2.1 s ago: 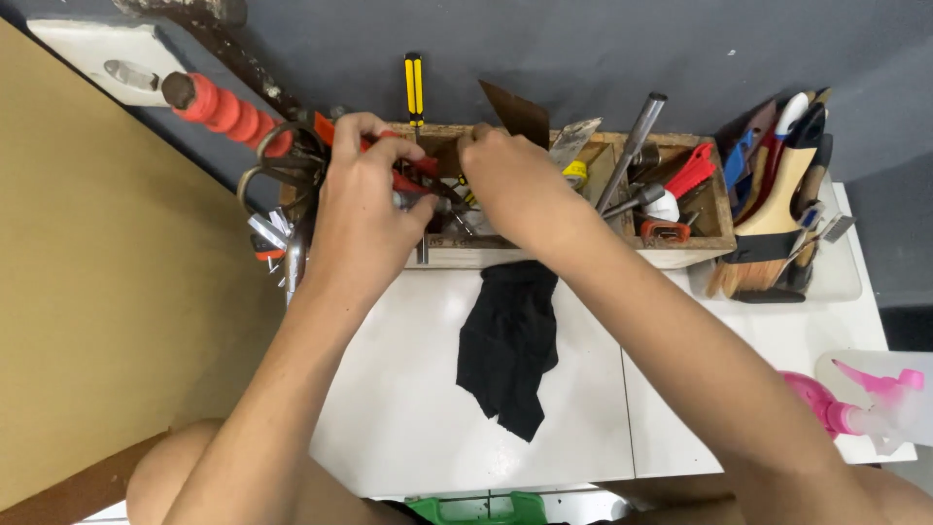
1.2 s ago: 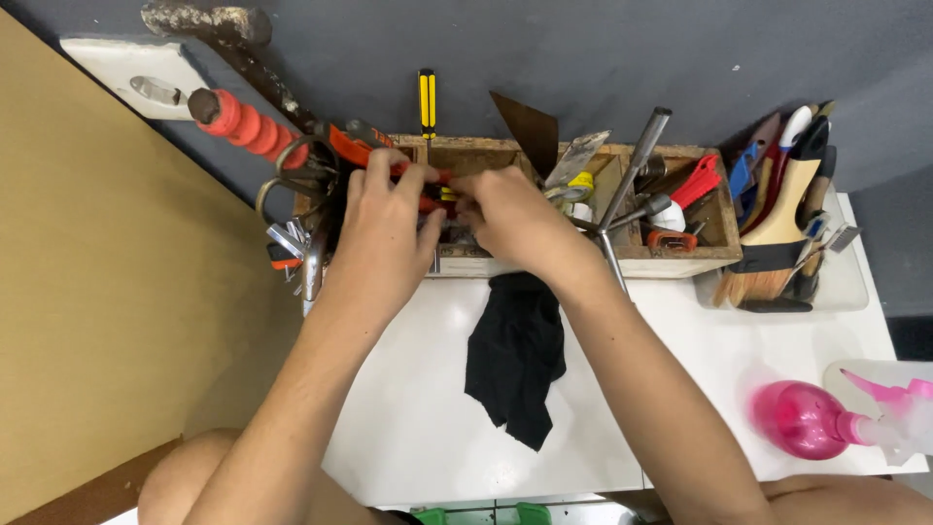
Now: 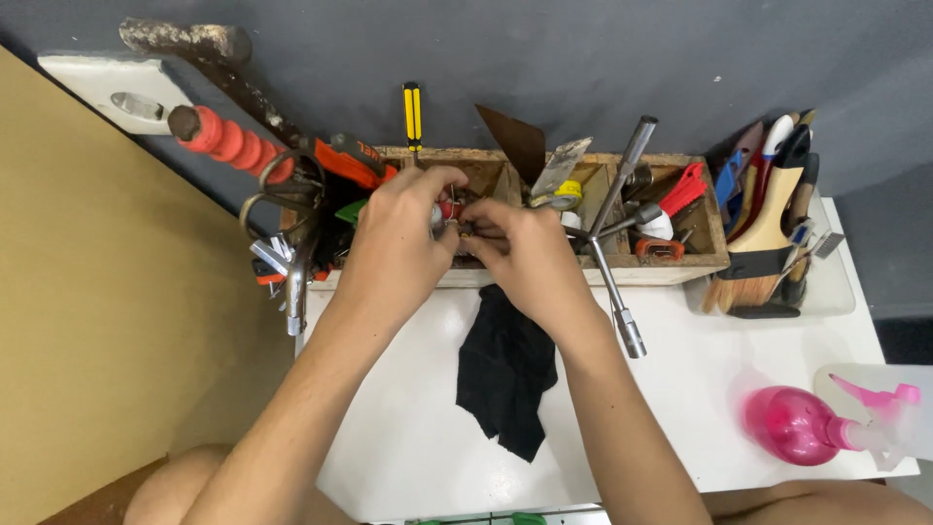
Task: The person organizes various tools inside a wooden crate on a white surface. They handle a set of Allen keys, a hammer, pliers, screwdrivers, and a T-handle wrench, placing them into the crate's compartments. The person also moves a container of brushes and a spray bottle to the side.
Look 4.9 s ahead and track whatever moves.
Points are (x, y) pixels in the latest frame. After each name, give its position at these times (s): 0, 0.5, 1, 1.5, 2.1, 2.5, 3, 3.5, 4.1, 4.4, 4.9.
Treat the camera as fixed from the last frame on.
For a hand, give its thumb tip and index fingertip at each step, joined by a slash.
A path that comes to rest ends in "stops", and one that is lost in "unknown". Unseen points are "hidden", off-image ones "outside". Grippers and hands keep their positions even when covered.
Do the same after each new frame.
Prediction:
red-handled pliers: (446, 209) (447, 223) (446, 195) (427, 208) (421, 219) (422, 223) (437, 221) (449, 225) hidden hidden hidden
short yellow and black screwdriver: (464, 229) (456, 238) (459, 228) (449, 227) (444, 227) (445, 229) (448, 245) (457, 242) (442, 228) (442, 227) (436, 223)
left hand: (445, 229)/(462, 182) (440, 253)/(458, 216) (448, 243)/(455, 214) (443, 238)/(443, 212) (437, 236)/(434, 214) (437, 239)/(436, 222) (439, 259)/(440, 238) (439, 271)/(457, 208) (426, 245)/(438, 227) stops
right hand: (465, 240)/(458, 214) (458, 251)/(474, 208) (499, 233)/(478, 214) (457, 199)/(459, 203) (463, 181)/(468, 194) (505, 214)/(504, 213) (472, 249)/(471, 243) (494, 228)/(482, 235) (458, 241)/(456, 232) (443, 237)/(452, 229) (433, 213)/(443, 207)

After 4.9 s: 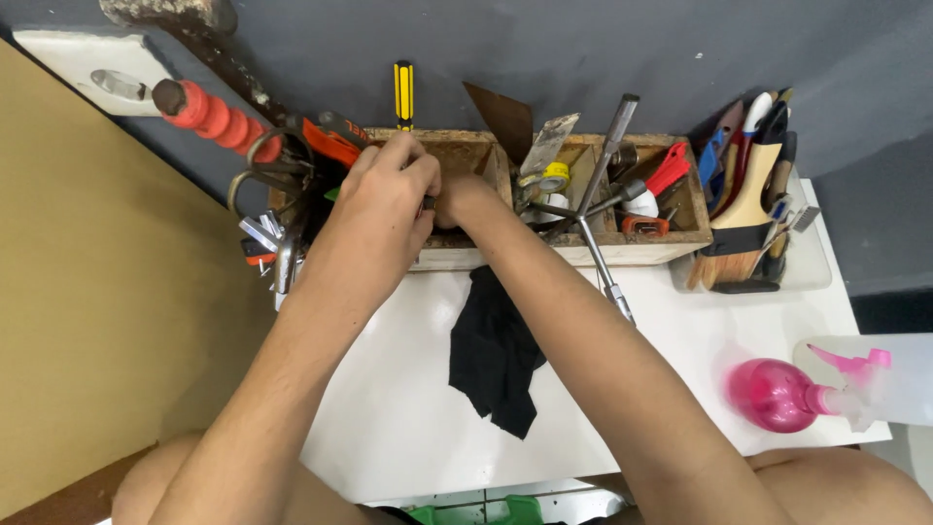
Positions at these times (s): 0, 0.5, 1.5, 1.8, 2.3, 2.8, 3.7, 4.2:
red-handled pliers: hidden (409, 190) (435, 218) (453, 226) stops
long yellow and black screwdriver: (404, 93) (404, 93) (404, 93) (404, 93) (404, 93) (404, 93) (452, 154) (437, 234)
short yellow and black screwdriver: (427, 199) (421, 195) (447, 212) (491, 223) (491, 215) stops
clear-handled screwdriver: hidden hidden hidden hidden (403, 181) (411, 188) (482, 197) (482, 197)
left hand: (419, 215)/(428, 201) (404, 210)/(411, 194) (436, 226)/(444, 210) (447, 249)/(459, 219) (372, 243)/(399, 194) (379, 227)/(394, 195) (471, 167)/(471, 156) (470, 265)/(468, 217)
right hand: (422, 198)/(432, 192) (443, 217)/(443, 211) (499, 227)/(498, 218) (505, 235)/(504, 209) (484, 240)/(502, 216) (489, 243)/(486, 191) (483, 307)/(486, 287) (525, 317)/(525, 304)

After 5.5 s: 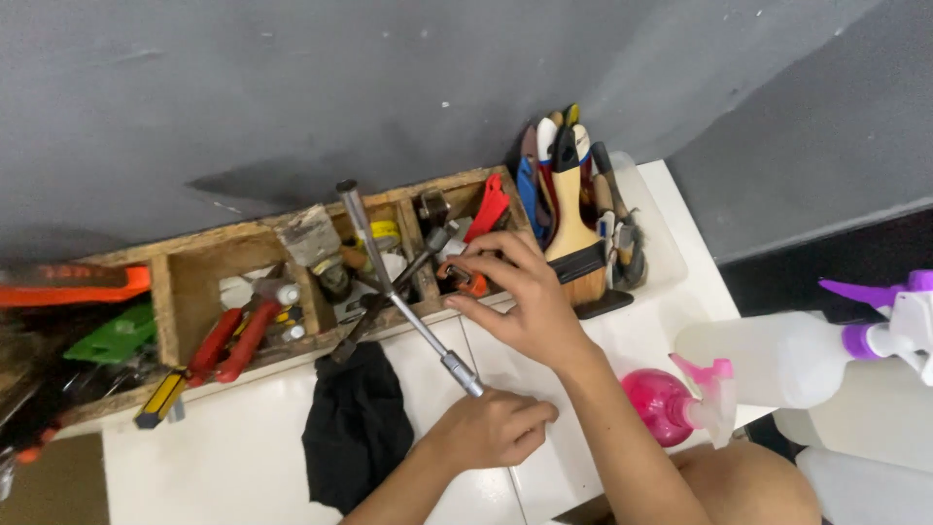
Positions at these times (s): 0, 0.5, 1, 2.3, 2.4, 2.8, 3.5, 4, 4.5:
clear plastic container of brushes: (601, 241) (601, 241) (601, 241) (601, 241) (601, 241) (601, 241) (601, 249) (613, 302) (613, 351)
pink spray bottle: (660, 405) (660, 405) (660, 405) (670, 412) (671, 407) (676, 387) (684, 391) (697, 419) (728, 439)
wide paintbrush with pale wooden handle: (570, 230) (570, 230) (570, 230) (570, 230) (570, 230) (570, 230) (564, 236) (572, 284) (566, 325)
left hand: (533, 416)/(543, 416) (532, 408)/(535, 402) (537, 405)/(534, 401) (560, 377)/(555, 342) (519, 394)/(521, 366) (393, 428)/(398, 420) (572, 327)/(572, 309) (569, 381)/(570, 369) (538, 423)/(558, 408)
right hand: (447, 300)/(449, 261) (439, 316)/(445, 267) (444, 272)/(448, 251) (701, 375)/(662, 363) (703, 364)/(674, 356) (696, 342)/(676, 312) (713, 359)/(687, 323) (718, 380)/(688, 356) (761, 404)/(718, 383)

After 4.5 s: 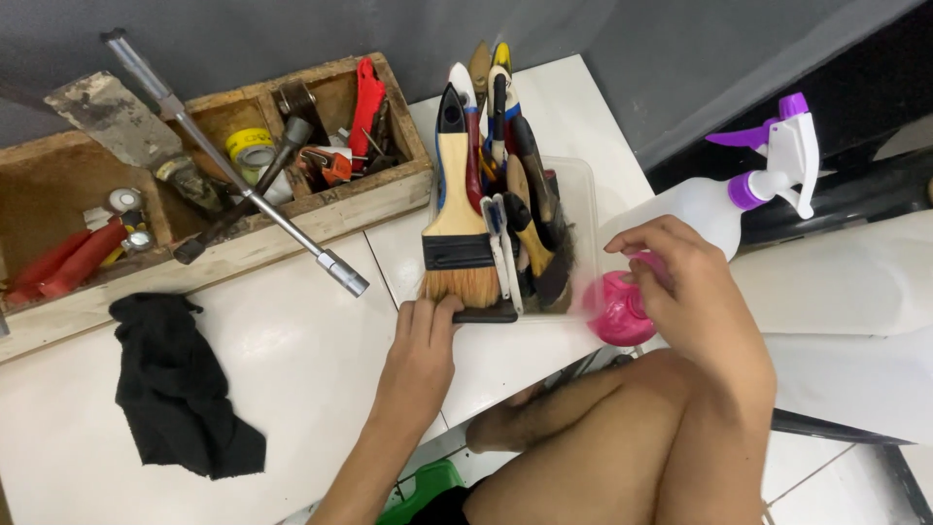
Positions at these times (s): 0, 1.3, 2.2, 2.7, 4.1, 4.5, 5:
Y-shaped chrome socket wrench: (248, 193) (248, 193) (240, 180) (228, 100) (148, 183) (139, 200) (165, 146)
clear plastic container of brushes: (510, 238) (412, 389) (311, 414) stops
pink spray bottle: (620, 308) (581, 282) stops
wide paintbrush with pale wooden handle: (456, 214) (349, 346) (290, 316) (295, 321) stops
paint-stained putty knife: (120, 125) (120, 125) (120, 125) (186, 127) (260, 117) stops
left hand: (441, 321)/(458, 302) (299, 475)/(330, 426) (175, 402)/(197, 374) (178, 207)/(109, 121) outside outside (4, 157)/outside
right hand: (650, 267)/(609, 253) (339, 258)/(353, 241) (284, 235)/(318, 249) (269, 193)/(280, 164) (189, 104)/(199, 129) (239, 108)/(247, 121) (199, 36)/(241, 50)

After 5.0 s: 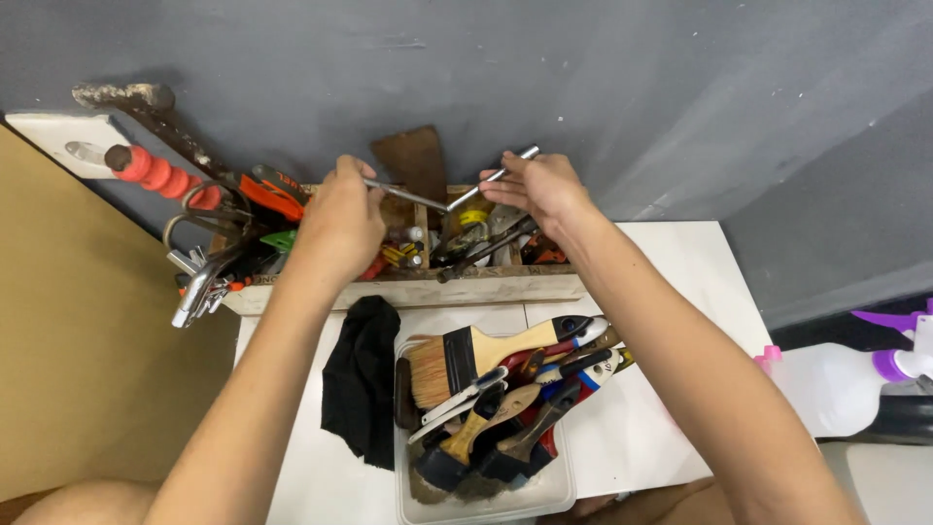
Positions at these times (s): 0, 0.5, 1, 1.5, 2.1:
Y-shaped chrome socket wrench: (448, 209) (428, 201) (425, 203) (425, 203) hidden
wide paintbrush with pale wooden handle: (491, 350) (491, 350) (491, 350) (488, 348) (438, 338)
left hand: (377, 192)/(370, 181) (368, 207)/(345, 157) (434, 294)/(435, 270) (465, 376)/(483, 315) (459, 331)/(444, 348)
right hand: (502, 154)/(507, 165) (467, 161)/(476, 170) (457, 269)/(457, 246) (488, 401)/(487, 368) (500, 407)/(510, 388)

